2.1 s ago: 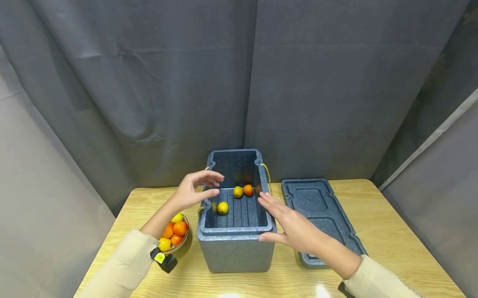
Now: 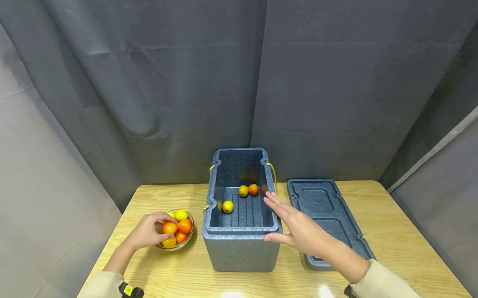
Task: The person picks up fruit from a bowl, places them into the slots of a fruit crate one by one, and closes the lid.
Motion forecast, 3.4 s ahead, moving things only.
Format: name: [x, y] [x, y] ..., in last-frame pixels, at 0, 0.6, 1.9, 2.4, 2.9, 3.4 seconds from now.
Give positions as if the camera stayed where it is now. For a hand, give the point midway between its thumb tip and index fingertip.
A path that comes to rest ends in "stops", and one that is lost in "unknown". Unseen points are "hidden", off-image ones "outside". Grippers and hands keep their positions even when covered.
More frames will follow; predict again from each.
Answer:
orange tangerine: [170, 228] [173, 222] [177, 206] [184, 197] [190, 186] [207, 174]
left hand: [184, 227] [186, 221] [190, 205] [196, 196] [203, 185] [218, 174]

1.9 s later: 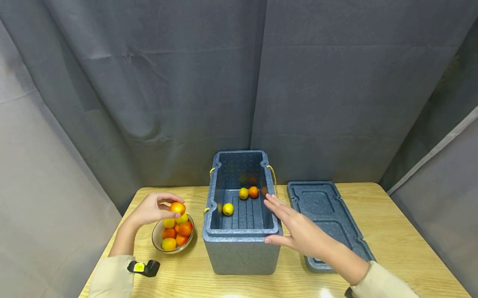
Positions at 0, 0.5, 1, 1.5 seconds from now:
orange tangerine: [178, 209] [184, 199] [191, 188] [207, 176]
left hand: [190, 207] [196, 198] [203, 187] [218, 176]

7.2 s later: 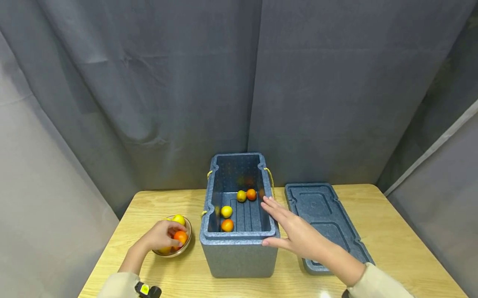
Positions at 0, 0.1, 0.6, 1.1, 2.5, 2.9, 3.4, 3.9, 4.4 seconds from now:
red-orange tangerine: [180, 238] [180, 237] [178, 237] [178, 235] [186, 224] [188, 214] [187, 207] [189, 201] [195, 192]
left hand: [193, 236] [193, 236] [191, 235] [191, 234] [198, 221] [199, 212] [199, 205] [201, 200] [206, 191]

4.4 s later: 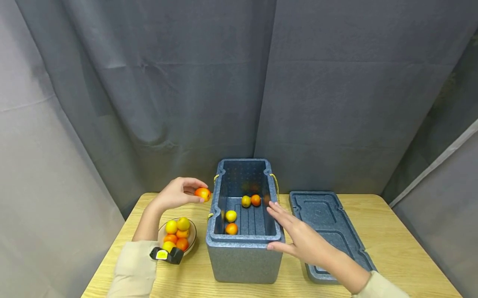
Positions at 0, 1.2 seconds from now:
red-orange tangerine: [202, 195] [232, 169]
left hand: [213, 194] [242, 168]

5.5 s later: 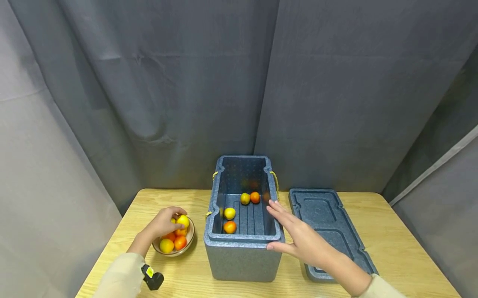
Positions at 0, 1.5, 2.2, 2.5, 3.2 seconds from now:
yellow citrus fruit: [182, 222] [186, 211] [186, 203] [190, 198] [200, 185]
left hand: [194, 218] [195, 208] [197, 200] [200, 195] [210, 182]

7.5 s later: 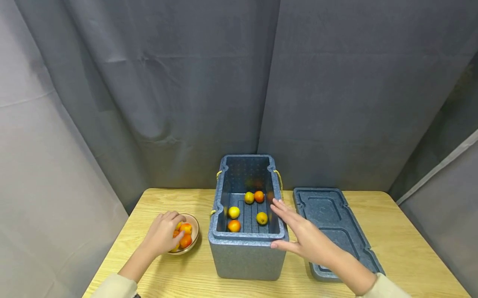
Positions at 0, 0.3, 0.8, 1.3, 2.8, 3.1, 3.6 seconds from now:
yellow-orange citrus fruit: [174, 246] [174, 246] [173, 244] [172, 242] [186, 218] [190, 208] [198, 194]
left hand: [193, 224] [188, 238] [187, 240] [185, 241] [199, 212] [203, 204] [211, 192]

